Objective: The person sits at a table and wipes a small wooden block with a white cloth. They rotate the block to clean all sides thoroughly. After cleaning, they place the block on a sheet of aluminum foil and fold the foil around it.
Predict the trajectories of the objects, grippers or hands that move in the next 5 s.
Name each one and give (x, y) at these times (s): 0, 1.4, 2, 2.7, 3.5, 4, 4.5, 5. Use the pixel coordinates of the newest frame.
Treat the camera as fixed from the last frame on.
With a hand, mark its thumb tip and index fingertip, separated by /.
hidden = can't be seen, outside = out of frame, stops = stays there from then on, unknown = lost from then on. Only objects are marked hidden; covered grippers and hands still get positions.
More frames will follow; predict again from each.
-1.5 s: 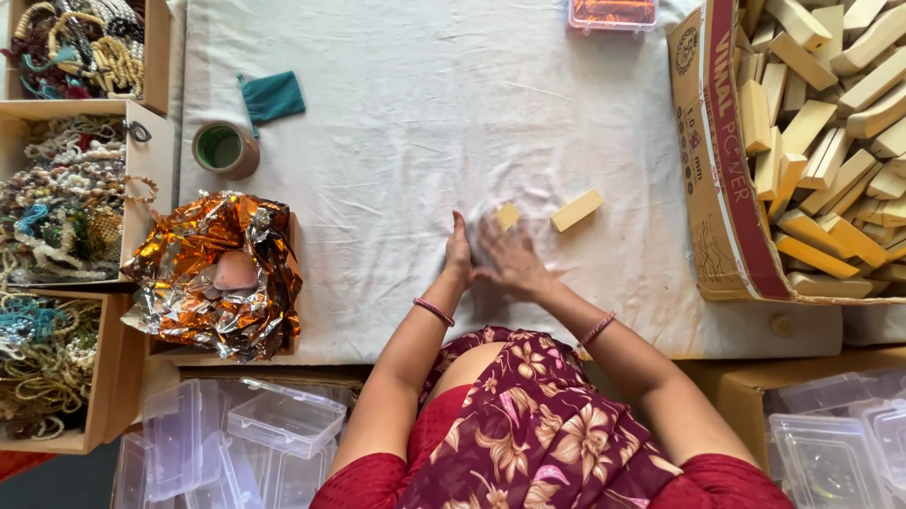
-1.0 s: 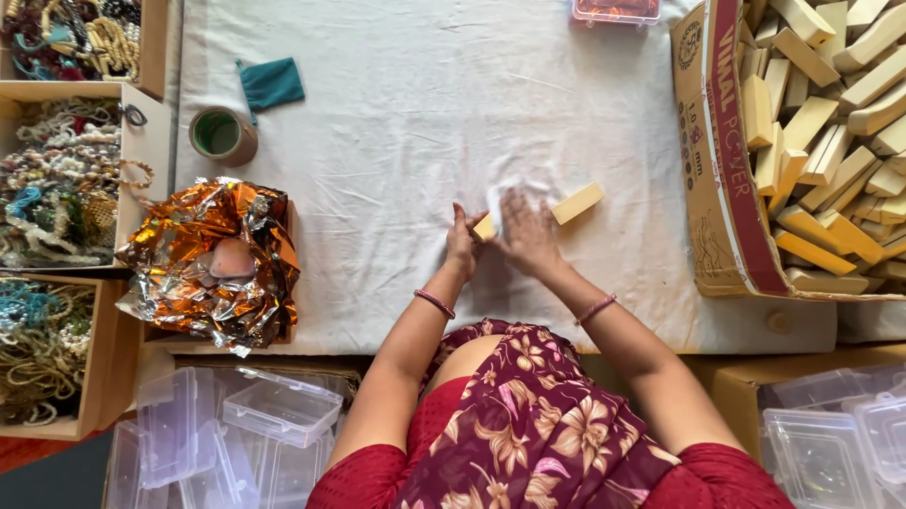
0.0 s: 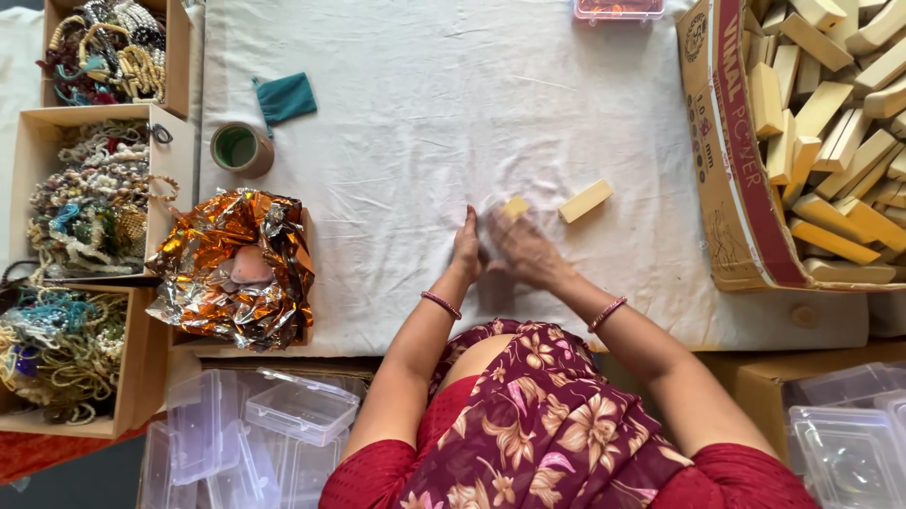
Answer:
white cloth: (494, 226) (508, 217) (509, 213) (498, 223) (509, 209) (491, 229) (523, 203) (499, 225)
small wooden block: (508, 213) (497, 225) (494, 227) (507, 210) (492, 224) (510, 216) (504, 233) (493, 244)
left hand: (468, 205)/(496, 214) (465, 206)/(489, 218) (456, 206)/(487, 209) (459, 209)/(471, 234) (464, 202)/(486, 210) (466, 207)/(496, 215) (515, 240)/(496, 208) (499, 250)/(481, 196)
right hand: (484, 274)/(481, 226) (492, 246)/(485, 219) (495, 243)/(499, 213) (483, 257)/(478, 223) (489, 254)/(491, 215) (489, 256)/(492, 222) (533, 212)/(527, 200) (514, 232)/(504, 214)

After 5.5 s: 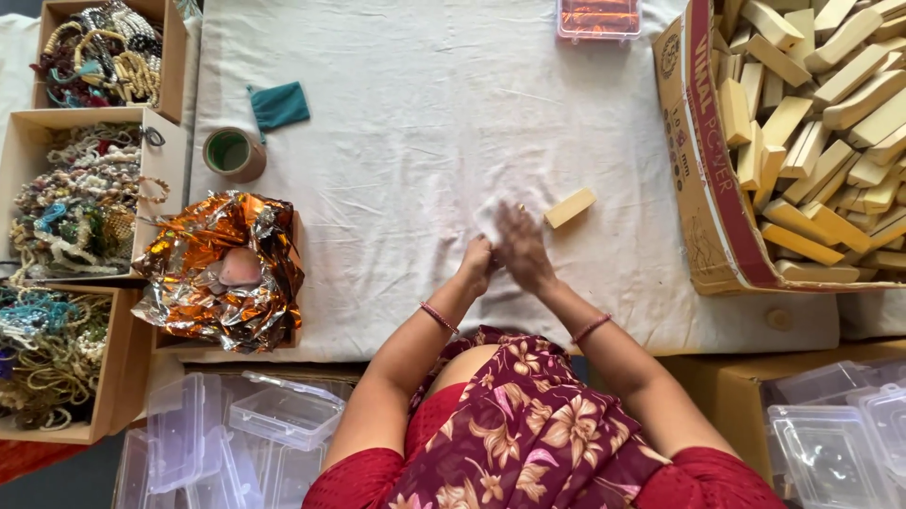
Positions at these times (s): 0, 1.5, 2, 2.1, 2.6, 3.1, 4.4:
white cloth: (503, 216) (507, 196) (482, 211) (500, 202) (501, 207) (491, 198) (514, 185)
small wooden block: hidden (492, 241) (495, 219) (487, 244) (467, 230) (482, 233) (498, 224)
small wooden block: (569, 208) hidden hidden hidden (488, 227) (487, 236) (506, 227)
left hand: (501, 235)/(507, 229) (467, 203)/(496, 199) (449, 203)/(490, 203) (464, 201)/(500, 209) (463, 215)/(462, 205) (479, 210)/(484, 194) (490, 204)/(504, 187)
right hand: (492, 249)/(485, 218) (493, 231)/(502, 197) (476, 255)/(478, 218) (499, 221)/(499, 191) (475, 248)/(493, 205) (477, 247)/(500, 196) (515, 217)/(509, 196)

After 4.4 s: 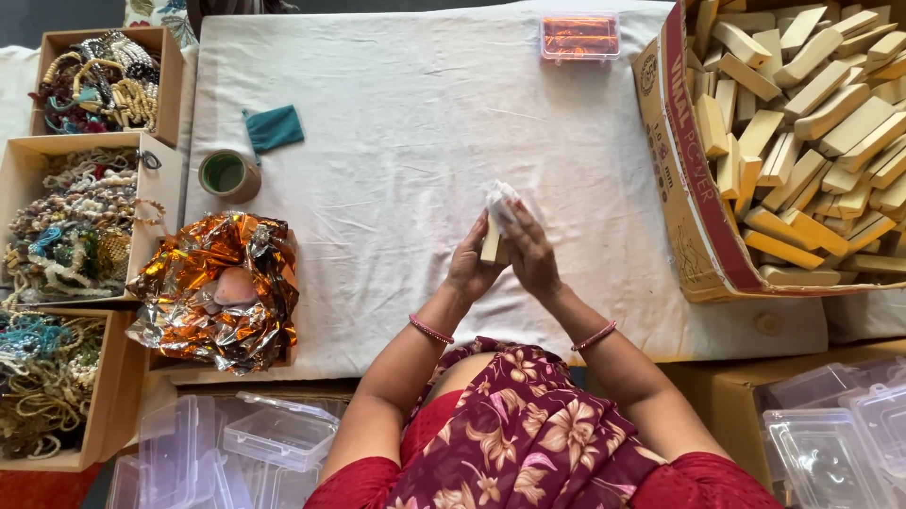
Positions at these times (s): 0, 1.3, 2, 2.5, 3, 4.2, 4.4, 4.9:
white cloth: (504, 202) (481, 230) (516, 246) (488, 240) (490, 232) (502, 213) (481, 289) (481, 244)
small wooden block: (490, 240) (483, 216) (503, 231) (495, 226) (487, 222) (502, 235) (461, 219) (476, 205)
small wooden block: (497, 243) (491, 213) (506, 236) (500, 228) (494, 220) (506, 236) (466, 218) (483, 206)
left hand: (481, 221)/(494, 205) (474, 229)/(477, 211) (496, 235)/(495, 217) (483, 228)/(494, 216) (481, 231)/(484, 210) (503, 243)/(492, 222) (464, 218)/(445, 198) (461, 218)/(464, 201)
right hand: (505, 233)/(499, 212) (478, 260)/(471, 239) (518, 215)/(512, 218) (496, 244)/(493, 213) (492, 246)/(505, 218) (524, 207)/(514, 201) (491, 250)/(473, 250) (489, 247)/(478, 231)

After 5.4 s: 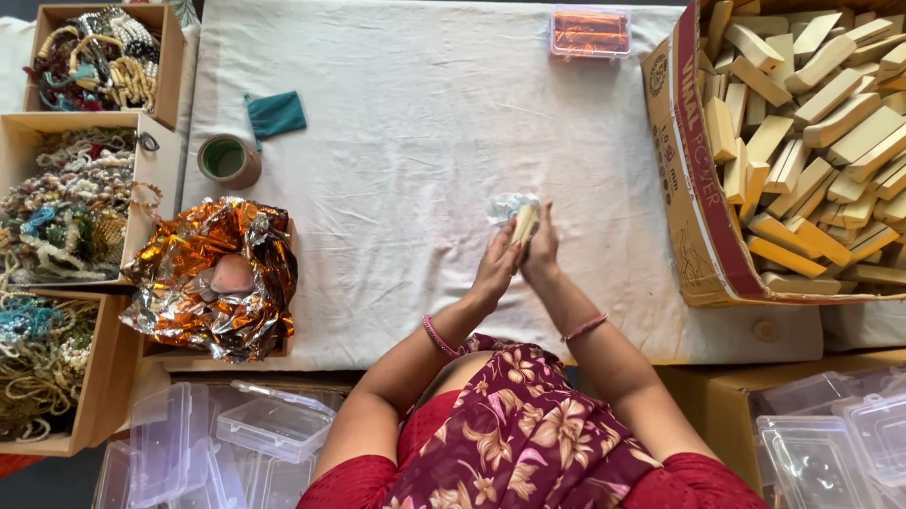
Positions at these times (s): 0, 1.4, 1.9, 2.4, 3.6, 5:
white cloth: (507, 209) (478, 223) (521, 226) (505, 243) (457, 230) (468, 264)
small wooden block: (522, 223) hidden (490, 228) hidden (505, 220) (460, 269)
small wooden block: (529, 225) hidden (498, 229) hidden (513, 222) (465, 274)
left hand: (517, 241)/(514, 219) (481, 227)/(485, 206) (476, 213)/(483, 201) (499, 235)/(497, 230) (521, 239)/(523, 215) (460, 240)/(469, 247)
right hand: (551, 201)/(524, 207) (473, 261)/(476, 225) (541, 214)/(528, 217) (514, 213)/(502, 219) (516, 221)/(485, 218) (461, 269)/(455, 248)

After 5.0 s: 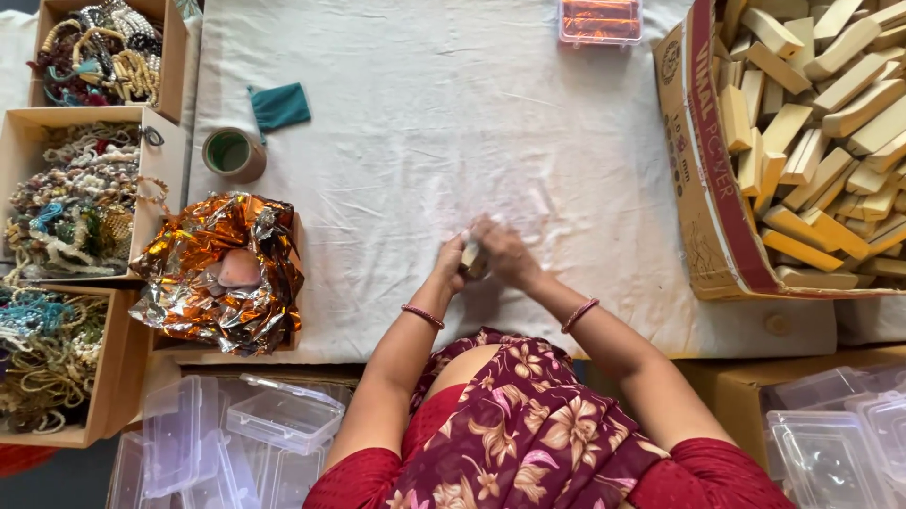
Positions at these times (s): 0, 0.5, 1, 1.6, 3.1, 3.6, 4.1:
white cloth: (478, 249) (500, 255) (481, 255) (484, 262) (494, 228) (558, 204) (568, 215)
small wooden block: (470, 253) (485, 243) (488, 239) (485, 240) (496, 268) (488, 225) (508, 245)
small wooden block: (476, 259) (492, 243) (494, 238) (494, 241) (502, 272) (516, 288) (525, 253)
left hand: (470, 224)/(479, 231) (442, 224)/(488, 231) (458, 226)/(484, 239) (452, 224)/(482, 238) (490, 241)/(503, 232) (477, 215)/(472, 196) (485, 236)/(472, 202)
right hand: (472, 254)/(466, 232) (477, 261)/(472, 252) (489, 243)/(489, 228) (480, 262)/(473, 252) (492, 250)/(494, 215) (537, 227)/(545, 198) (529, 245)/(537, 228)

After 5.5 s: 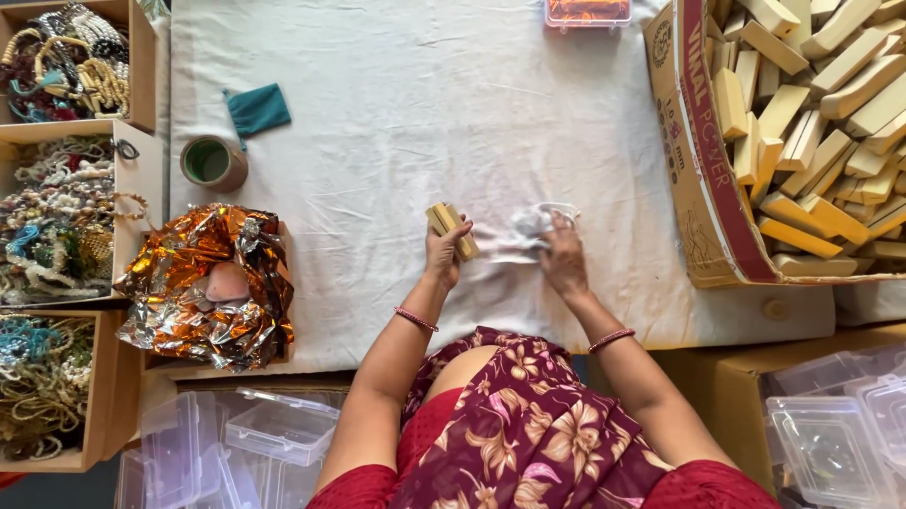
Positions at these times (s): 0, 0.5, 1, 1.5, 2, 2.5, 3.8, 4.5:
white cloth: (538, 225) (476, 229) (467, 240) (485, 209) (474, 232) (483, 229) (503, 207) (510, 216)
small wooden block: (446, 233) (460, 225) (474, 217) (473, 233) (471, 249) (470, 265) (490, 237) (472, 240)
small wooden block: (457, 230) (470, 223) (482, 217) hidden hidden hidden (497, 239) (478, 247)
left hand: (469, 222)/(451, 208) (472, 227)/(492, 230) (466, 223)/(481, 221) (474, 212)/(492, 208) (462, 219)/(484, 223) (472, 225)/(482, 233) (501, 240)/(482, 212) (484, 257)/(451, 215)
right hand: (539, 243)/(537, 227) (477, 248)/(475, 217) (477, 251)/(474, 222) (492, 230)/(494, 199) (477, 243)/(472, 221) (481, 250)/(474, 238) (514, 226)/(502, 208) (496, 235)/(486, 223)

